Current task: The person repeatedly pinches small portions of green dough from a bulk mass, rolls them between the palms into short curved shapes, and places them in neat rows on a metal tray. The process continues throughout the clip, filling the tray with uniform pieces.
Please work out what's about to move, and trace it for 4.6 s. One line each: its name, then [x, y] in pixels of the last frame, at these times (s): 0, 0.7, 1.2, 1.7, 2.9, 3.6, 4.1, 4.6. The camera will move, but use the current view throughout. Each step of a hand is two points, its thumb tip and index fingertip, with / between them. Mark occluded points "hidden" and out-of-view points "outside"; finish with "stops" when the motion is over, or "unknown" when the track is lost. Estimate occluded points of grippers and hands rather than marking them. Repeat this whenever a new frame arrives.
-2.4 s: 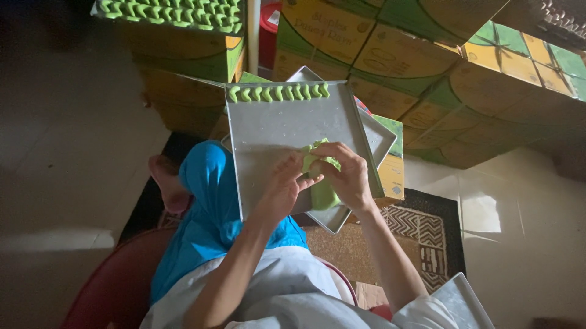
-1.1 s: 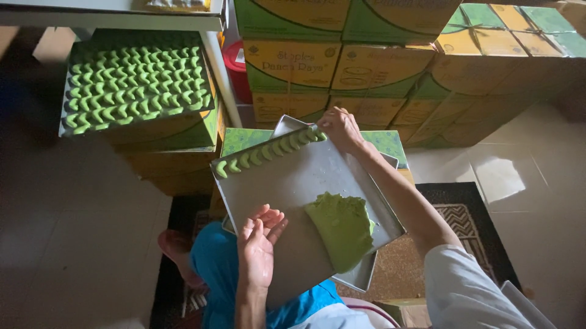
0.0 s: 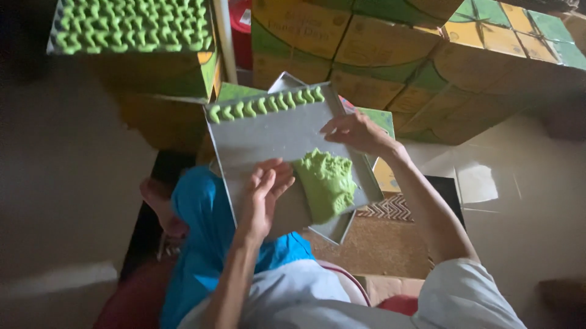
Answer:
left hand: [273, 171]/[280, 161] [289, 179]/[289, 164] [292, 179]/[292, 166] [287, 178]/[289, 164] [249, 159]/[285, 136] [244, 157]/[277, 136] [230, 158]/[263, 133] [250, 162]/[288, 142]
right hand: [327, 139]/[323, 133] [296, 161]/[297, 147] [297, 162]/[292, 149] [314, 148]/[311, 144] [274, 242]/[261, 188] [283, 240]/[271, 185] [293, 247]/[271, 198] [289, 249]/[263, 196]

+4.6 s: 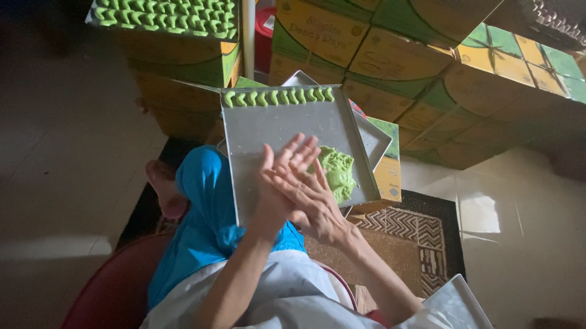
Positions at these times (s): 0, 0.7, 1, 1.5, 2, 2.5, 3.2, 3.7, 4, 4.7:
small green dough crescent: hidden [288, 187] [289, 187] [288, 186] [287, 185] [311, 157] [357, 113] [350, 107] [349, 107] [335, 101]
left hand: [262, 145]/[300, 132] [255, 144]/[288, 128] [260, 145]/[295, 132] [260, 142]/[289, 128] [263, 140]/[298, 124] [303, 152]/[317, 161] [294, 162]/[298, 151] [282, 159]/[289, 150] stops
right hand: [291, 224]/[271, 175] [300, 221]/[285, 168] [297, 216]/[284, 167] [296, 222]/[275, 177] [291, 184]/[283, 172] [316, 157]/[313, 146] [362, 109]/[359, 103] [354, 102]/[348, 98] [351, 103]/[350, 104] [319, 156]/[313, 145]

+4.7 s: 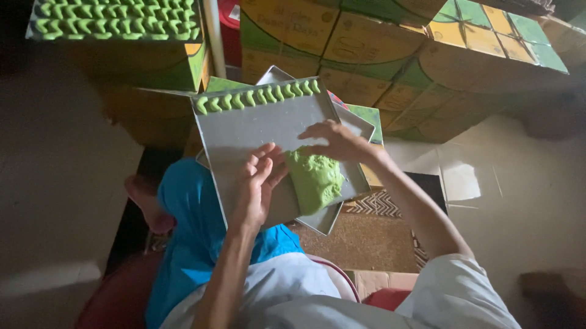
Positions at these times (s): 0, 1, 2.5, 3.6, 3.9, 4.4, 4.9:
small green dough crescent: hidden [284, 156] [297, 148] hidden hidden hidden hidden
left hand: [270, 158]/[271, 144] [267, 161]/[264, 147] [274, 164]/[275, 146] [238, 160]/[262, 140] [240, 162]/[275, 140] [225, 162]/[258, 136] [244, 163]/[280, 142]
right hand: [304, 148]/[297, 137] [279, 170]/[281, 151] [298, 158]/[292, 142] [268, 217]/[260, 201] [268, 236]/[253, 193] [273, 254]/[258, 205] [272, 239]/[262, 184]

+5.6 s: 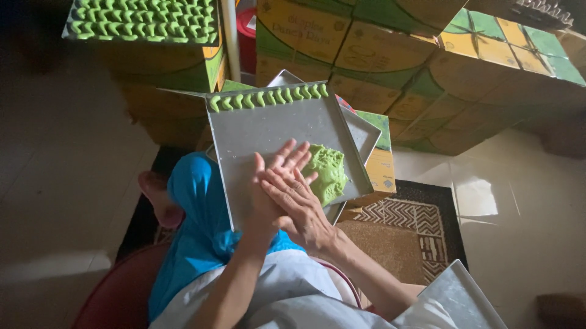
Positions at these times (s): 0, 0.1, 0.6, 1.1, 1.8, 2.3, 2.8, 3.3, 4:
small green dough crescent: hidden hidden hidden [257, 186] [261, 181] [275, 167] [272, 151] [237, 126] [220, 138]
left hand: [252, 153]/[289, 138] [231, 148]/[269, 128] [242, 148]/[277, 131] [223, 147]/[259, 124] [234, 147]/[268, 126] [259, 145]/[278, 135] [273, 146]/[283, 146] [252, 161]/[272, 157] [255, 174]/[275, 162]
right hand: [273, 230]/[260, 181] [280, 238]/[264, 194] [273, 234]/[259, 187] [279, 239]/[261, 195] [280, 186]/[272, 157] [283, 169]/[280, 157] [284, 150]/[283, 141] [247, 121]/[245, 114] [225, 135]/[223, 134]

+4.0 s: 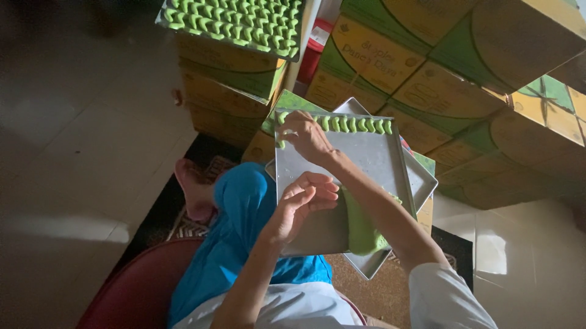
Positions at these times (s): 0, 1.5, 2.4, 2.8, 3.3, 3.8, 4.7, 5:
small green dough crescent: [281, 142] [274, 128] stops
small green dough crescent: hidden hidden [368, 171] [378, 170] [354, 190] hidden hidden hidden
left hand: [311, 188]/[329, 179] [333, 191]/[339, 180] [346, 198]/[349, 181] [341, 196]/[345, 182] [352, 193]/[360, 176] [340, 188]/[361, 183] [298, 168]/[335, 158] [294, 165]/[326, 152]
right hand: [277, 137]/[276, 136] [352, 186]/[352, 172] [365, 178]/[367, 167] [376, 176]/[376, 165] [359, 196]/[353, 186] [346, 198]/[341, 182] [314, 244]/[314, 190] [318, 254]/[309, 200]

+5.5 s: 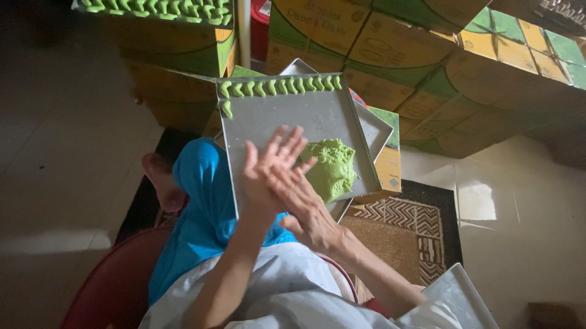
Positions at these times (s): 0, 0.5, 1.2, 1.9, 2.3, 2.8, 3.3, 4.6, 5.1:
small green dough crescent: hidden hidden hidden [298, 162] [308, 156] [314, 159] [301, 158] [308, 152] [289, 143]
left hand: [245, 140]/[283, 123] [252, 143]/[286, 127] [255, 145]/[291, 128] [290, 147]/[303, 145] [300, 149]/[306, 157] [307, 156]/[316, 159] [297, 150]/[305, 149] [303, 154]/[311, 156] [285, 146]/[293, 149]
right hand: [281, 228]/[267, 174] [278, 223]/[265, 178] [286, 219]/[268, 171] [309, 161]/[307, 150] [314, 160]/[316, 145] [311, 162]/[308, 153] [339, 158]/[338, 158] [311, 159]/[306, 140] [295, 146]/[290, 135]

